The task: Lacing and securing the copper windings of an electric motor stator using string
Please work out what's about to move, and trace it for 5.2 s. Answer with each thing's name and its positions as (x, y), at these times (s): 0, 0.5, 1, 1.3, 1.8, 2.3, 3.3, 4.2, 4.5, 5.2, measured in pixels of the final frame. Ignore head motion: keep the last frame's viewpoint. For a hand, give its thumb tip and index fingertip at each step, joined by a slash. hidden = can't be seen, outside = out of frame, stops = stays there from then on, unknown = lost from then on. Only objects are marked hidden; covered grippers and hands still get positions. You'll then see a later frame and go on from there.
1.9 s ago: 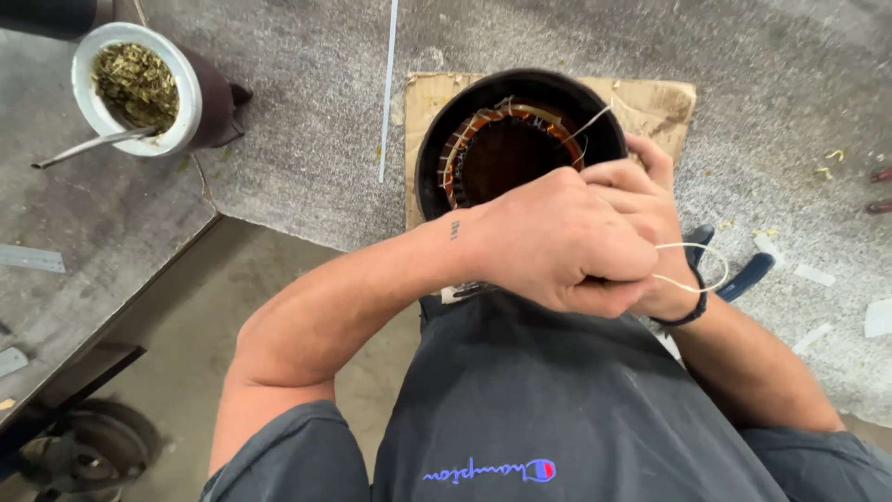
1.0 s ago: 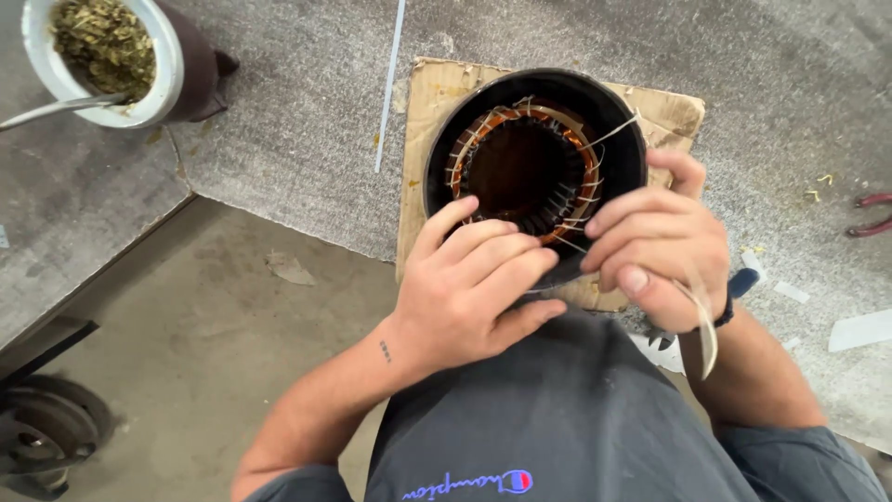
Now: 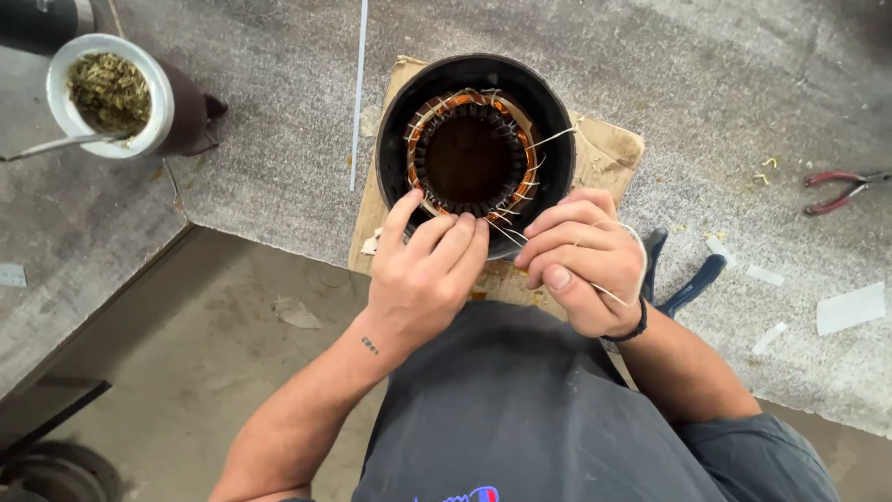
motor stator with copper windings in dark housing: (475, 153) (472, 156) (475, 159) (477, 155) (475, 150) (469, 144) (477, 150) (499, 157) (515, 163) (539, 151)
white lacing string: (602, 289) (565, 296) (572, 274) (565, 338) (560, 356) (497, 217) (512, 236) (504, 255) (556, 246) (547, 217)
left hand: (486, 249)/(485, 224) (484, 237)/(478, 227) (505, 256)/(488, 211) (503, 261)/(494, 224) (504, 252)/(490, 267) (508, 251)/(498, 258) (512, 270)/(505, 262) (511, 261)/(506, 259) (509, 257)/(510, 252) (521, 254)/(512, 247)
right hand: (552, 268)/(531, 286) (527, 296)/(526, 296) (538, 295)/(537, 301) (527, 322)/(526, 314) (521, 327)/(522, 307) (506, 168)/(497, 157) (499, 209)/(511, 207) (511, 196)/(519, 215) (560, 187)/(564, 222) (633, 245)/(617, 264)

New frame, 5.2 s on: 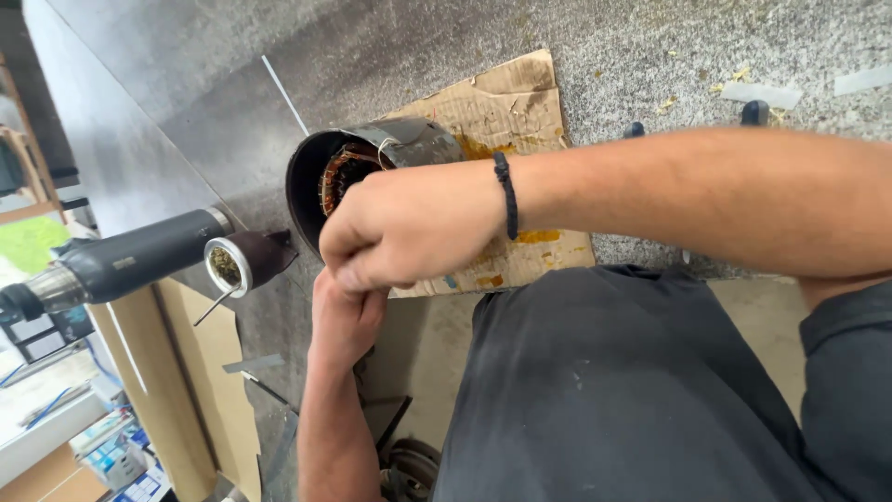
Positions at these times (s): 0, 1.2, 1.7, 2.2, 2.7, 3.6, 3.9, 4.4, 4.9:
motor stator with copper windings in dark housing: (374, 188) (375, 191) (367, 200) (364, 201) (329, 220) (324, 212) (343, 209) (328, 207) (314, 202)
white lacing string: (341, 265) (328, 287) (343, 310) (306, 332) (321, 347) (336, 321) (355, 303) (382, 295) (359, 275)
left hand: (400, 277)/(405, 268) (394, 254)/(391, 246) (389, 254)/(389, 249) (403, 249)/(390, 240) (380, 259)/(376, 239) (335, 273)/(328, 264) (340, 244)/(357, 239) (382, 279)/(372, 266) (354, 256)/(335, 263)
right hand: (344, 280)/(369, 289) (335, 302)/(375, 312) (360, 353)/(376, 346) (329, 416)/(314, 386) (353, 407)/(348, 386) (359, 243)/(308, 170) (300, 141)/(345, 152) (326, 164)/(292, 137) (315, 162)/(275, 152)

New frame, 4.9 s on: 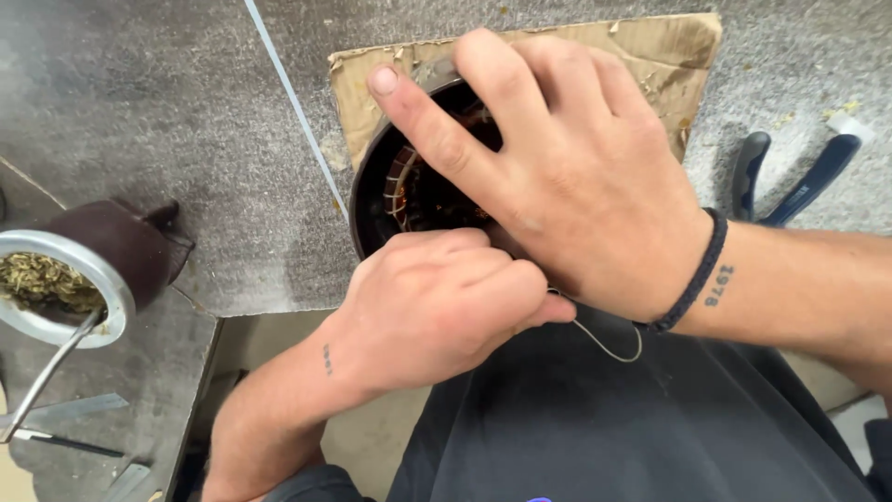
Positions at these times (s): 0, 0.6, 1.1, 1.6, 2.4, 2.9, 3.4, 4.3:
motor stator with copper windings in dark housing: (467, 195) (532, 242) (572, 256) (595, 278) (547, 223) (540, 215) (541, 227) (536, 221)
white lacing string: (602, 343) (552, 365) (572, 408) (587, 392) (629, 436) (602, 402) (640, 397) outside
left hand: (566, 304)/(486, 306) (569, 257)/(535, 273) (690, 253)/(642, 259) (598, 358)/(635, 296) (550, 291)/(522, 309) (530, 307)/(504, 322) (521, 318)/(496, 327) (517, 304)/(502, 313)
right hand: (467, 112)/(383, 72) (529, 199)/(510, 90) (584, 205)/(608, 101) (627, 377)/(630, 350) (684, 478)/(632, 440) (559, 277)/(592, 273) (594, 313)/(595, 286) outside

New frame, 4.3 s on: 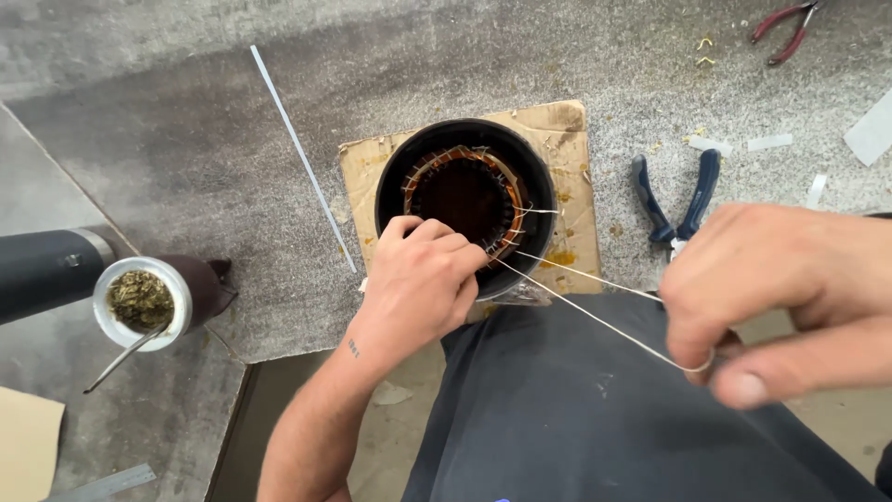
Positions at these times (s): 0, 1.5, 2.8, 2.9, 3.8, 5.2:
motor stator with copper windings in dark housing: (466, 208) (478, 226) (449, 200) (455, 203) (457, 210) (471, 205)
white lacing string: (606, 323) (617, 342) (476, 178) (467, 182) (458, 185) (572, 299)
left hand: (466, 273)/(456, 281) (534, 296)/(541, 276) (505, 246)/(467, 278) (502, 246)/(466, 281) (492, 226)/(469, 264) (478, 252)/(481, 275)
right hand: (728, 390)/(701, 387) (652, 368)/(609, 390) (454, 211)/(408, 131) (453, 216)/(405, 128) (449, 192)/(406, 143) (565, 192)/(538, 199)

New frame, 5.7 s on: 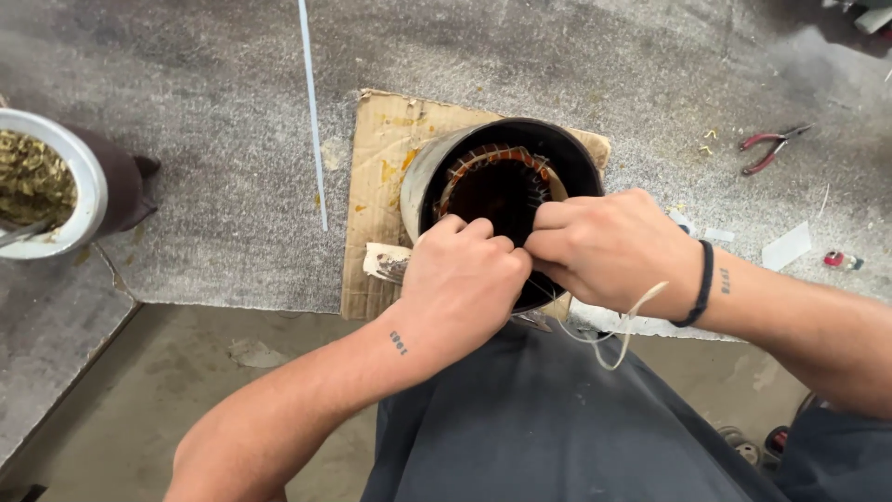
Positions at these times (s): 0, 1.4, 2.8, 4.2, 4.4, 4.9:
motor stator with copper windings in dark housing: (502, 212) (507, 211) (524, 215) (528, 196) (529, 201) (563, 190)
white lacing string: (613, 342) (560, 348) (595, 296) (546, 221) (546, 242) (709, 283)
left hand: (507, 265)/(500, 285) (519, 274)/(495, 272) (601, 252)/(541, 247) (560, 224)/(506, 236) (559, 217)/(506, 230) (774, 283)/(685, 298)
right hand: (540, 262)/(557, 260) (621, 381)/(536, 328) (570, 221)/(528, 121) (519, 129)/(509, 103) (512, 140)/(498, 111) (641, 279)/(570, 255)

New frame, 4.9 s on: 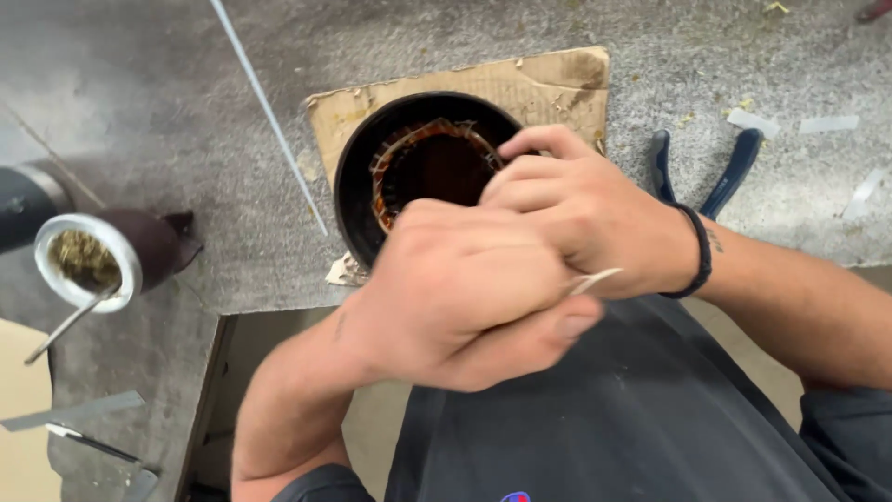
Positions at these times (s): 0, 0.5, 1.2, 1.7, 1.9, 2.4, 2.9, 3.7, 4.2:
motor stator with copper windings in dark housing: (435, 191) (420, 216) (441, 190) (447, 193) (436, 196) (439, 195) (443, 193) (440, 197) (434, 199)
white lacing string: (592, 280) (525, 270) (484, 316) (587, 356) (564, 367) (558, 351) (561, 344) (552, 335) (523, 318)
left hand: (583, 305)/(522, 317) (452, 265)/(458, 236) (457, 251)/(461, 270) (473, 255)/(479, 277) (479, 250)/(478, 274) (480, 253)/(481, 273) (475, 257)/(478, 276) (475, 256)/(472, 279) (480, 255)/(467, 273)
right hand: (523, 280)/(482, 250) (520, 294)/(557, 304) (485, 382)/(554, 354) (752, 212)/(687, 166) (482, 244)/(507, 239) (494, 239)/(516, 231) (500, 238)/(527, 231) (502, 235)/(521, 233) (495, 296)/(497, 215)

